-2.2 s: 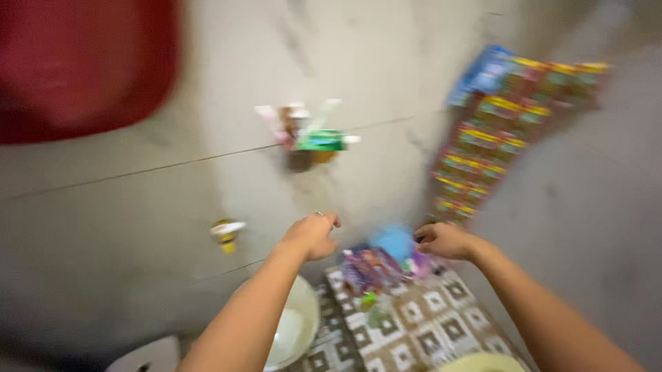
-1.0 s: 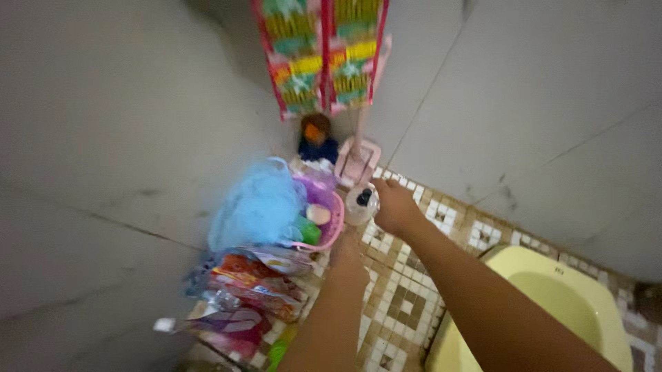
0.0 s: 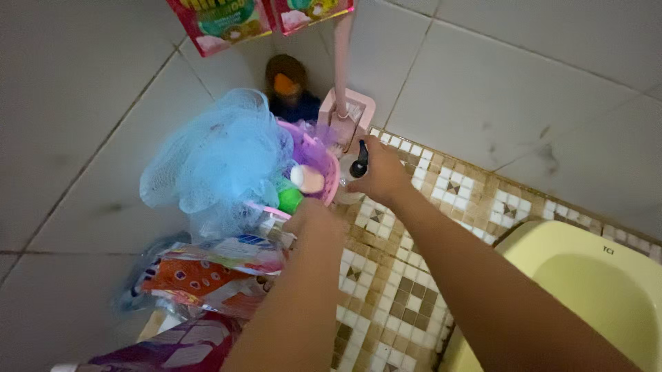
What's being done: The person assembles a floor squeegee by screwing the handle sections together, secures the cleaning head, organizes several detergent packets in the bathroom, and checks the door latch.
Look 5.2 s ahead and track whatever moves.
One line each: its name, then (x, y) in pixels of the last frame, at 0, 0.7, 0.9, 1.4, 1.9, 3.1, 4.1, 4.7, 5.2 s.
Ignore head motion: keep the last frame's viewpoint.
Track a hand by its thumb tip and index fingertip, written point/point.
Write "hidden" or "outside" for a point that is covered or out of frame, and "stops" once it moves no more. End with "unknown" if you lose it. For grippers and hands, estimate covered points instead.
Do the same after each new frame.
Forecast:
clear pump bottle with black top: (354, 176) (368, 158) (375, 155) (363, 139) stops
pink basket with blue bath sponge: (269, 170) (268, 162) (275, 160) (155, 171) stops
white and lilac detergent pouch: (230, 253) (230, 253) (230, 253) (230, 253) (231, 238) (219, 191) (226, 199) stops
orange detergent pouch: (205, 284) (205, 284) (205, 284) (205, 284) (205, 284) (200, 248) (95, 262) stops
light blue detergent pouch: (143, 295) (143, 295) (143, 295) (143, 295) (143, 295) (143, 295) (145, 296) (133, 262) (133, 262)
purple softener pouch with white cap: (171, 346) (171, 346) (171, 346) (171, 346) (171, 346) (171, 346) (171, 346) (176, 314) (186, 298)
left hand: (332, 229)/(318, 229) (342, 208)/(329, 206) (347, 197)/(335, 196) (222, 222)/(211, 206) (188, 245)/(198, 234) (169, 189)/(170, 192) (114, 305)/(117, 282) (153, 292)/(161, 289) (160, 295)/(165, 296)
right hand: (344, 190)/(361, 144) (357, 178)/(385, 127) (362, 183)/(398, 130) (302, 263)/(319, 239) (259, 228)/(263, 216) (245, 197)/(263, 185) (104, 317)/(109, 272) (194, 305)/(207, 291) (188, 305)/(223, 284)

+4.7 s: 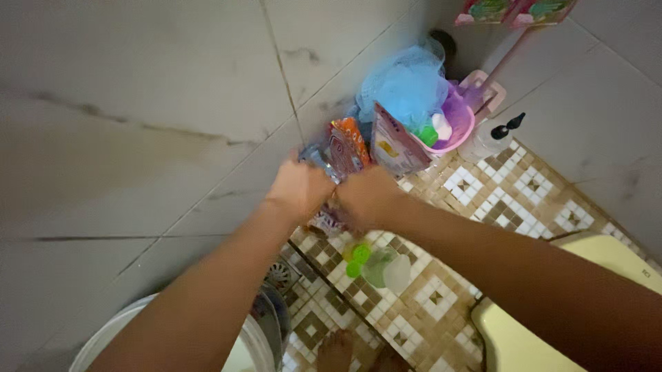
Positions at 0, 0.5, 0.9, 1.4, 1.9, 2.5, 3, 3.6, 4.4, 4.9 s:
purple softener pouch with white cap: (327, 217) (341, 208) (345, 235) stops
left hand: (316, 197)/(319, 198) (323, 200)/(323, 203) (328, 211)/(357, 155) unknown
right hand: (346, 215)/(353, 210) (351, 212)/(372, 209) (410, 227)/(401, 173) unknown

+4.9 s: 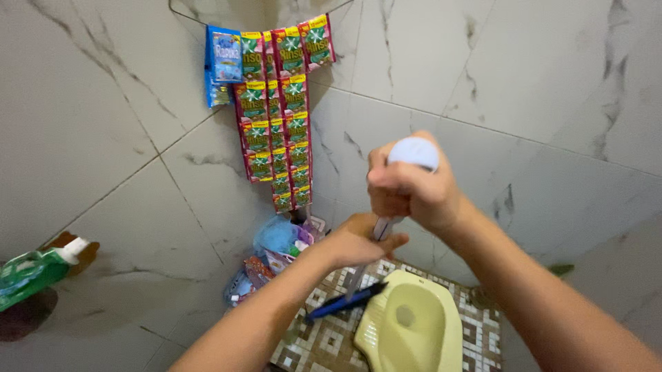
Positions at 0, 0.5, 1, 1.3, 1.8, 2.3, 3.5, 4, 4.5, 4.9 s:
blue floor brush squeegee with long grey handle: (373, 244) (377, 254) (378, 237) (395, 260) (421, 257) (418, 300) outside (263, 361) outside outside
left hand: (403, 241)/(391, 246) (399, 249)/(388, 252) (405, 232)/(389, 234) (421, 255)/(402, 265) (453, 252)/(427, 259) (451, 295)/(420, 308) outside outside/(285, 367) outside outside
right hand: (378, 175)/(402, 193) (370, 206)/(404, 226) (390, 174)/(399, 205) (424, 186)/(435, 221) (516, 172)/(495, 223) (501, 195)/(493, 254) (439, 293)/(435, 355) (300, 324)/outside (238, 350)/outside outside

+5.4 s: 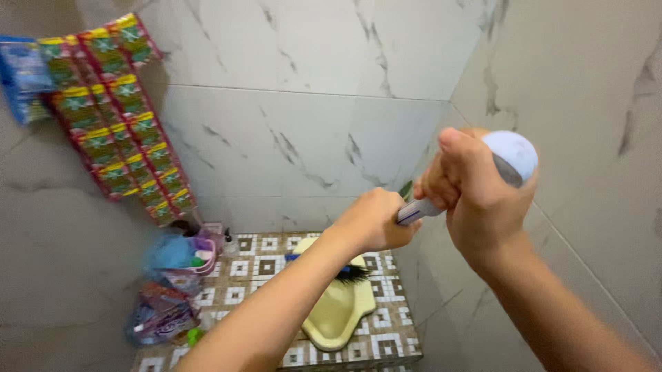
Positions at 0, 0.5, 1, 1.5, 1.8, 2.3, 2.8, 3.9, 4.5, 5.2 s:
blue floor brush squeegee with long grey handle: (398, 218) (458, 225) (488, 275) (457, 302) (461, 367) (455, 364) outside outside outside outside
left hand: (416, 226)/(399, 231) (468, 239)/(462, 234) (497, 302)/(483, 301) (466, 317)/(458, 308) (478, 368)/(466, 365) (469, 361)/(469, 346) outside outside outside outside
right hand: (452, 134)/(468, 181) (502, 177)/(496, 202) (558, 200)/(537, 237) (498, 246)/(489, 286) (495, 308)/(507, 366) (488, 315)/(492, 350) outside outside outside outside

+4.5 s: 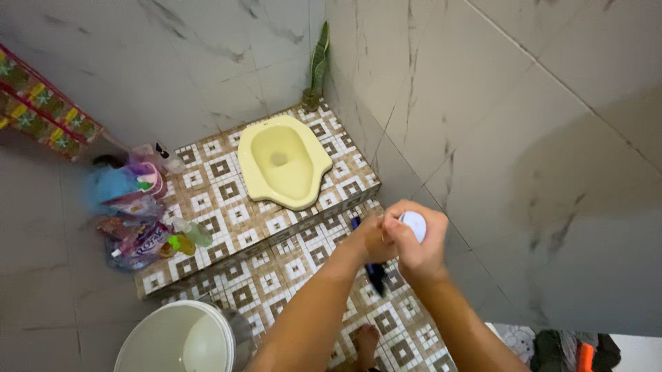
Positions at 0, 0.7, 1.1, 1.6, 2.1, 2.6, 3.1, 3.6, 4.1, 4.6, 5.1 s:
blue floor brush squeegee with long grey handle: (384, 239) (341, 259) (399, 240) (314, 297) (399, 224) (359, 252) (332, 274) (315, 122) (296, 127) (292, 60) (292, 87)
left hand: (403, 246)/(408, 238) (355, 262)/(343, 263) (421, 241)/(419, 234) (331, 303)/(327, 296) (418, 230)/(406, 226) (369, 260)/(374, 241) (349, 278)/(339, 277) (335, 132)/(322, 136) (309, 137)/(303, 143) (311, 76)/(303, 86) (312, 103)/(307, 113)
right hand: (393, 219)/(389, 226) (403, 225)/(392, 237) (412, 224)/(410, 220) (364, 273)/(362, 280) (470, 167)/(446, 176) (388, 227)/(381, 234) (388, 241)/(380, 246) (465, 11)/(429, 35) (326, 49)/(329, 73) outside outside/(332, 2)

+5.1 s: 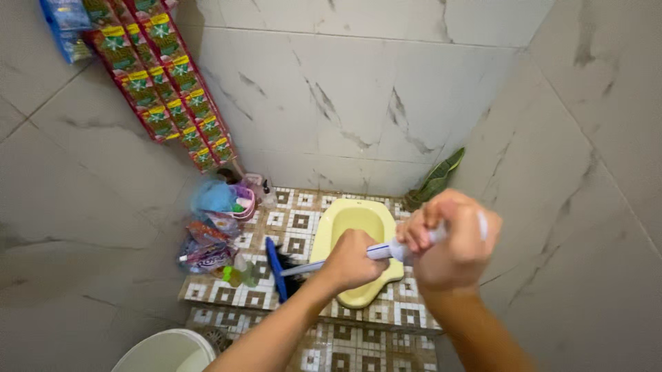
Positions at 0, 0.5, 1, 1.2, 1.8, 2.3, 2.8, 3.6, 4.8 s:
blue floor brush squeegee with long grey handle: (362, 254) (364, 222) (333, 229) (326, 220) (319, 248) (310, 243) (335, 238) (335, 270) (273, 319)
left hand: (383, 261)/(373, 266) (391, 233)/(382, 234) (344, 254)/(338, 242) (332, 238)/(325, 229) (348, 257)/(353, 242) (326, 253)/(322, 251) (363, 245)/(355, 235) (358, 276)/(357, 270) (319, 309)/(312, 297)
right hand: (451, 204)/(436, 224) (492, 185)/(471, 196) (342, 230)/(340, 247) (334, 215)/(331, 230) (325, 236)/(332, 252) (324, 236)/(322, 252) (349, 204)/(348, 224) (336, 253)/(350, 278) (266, 297)/(272, 316)

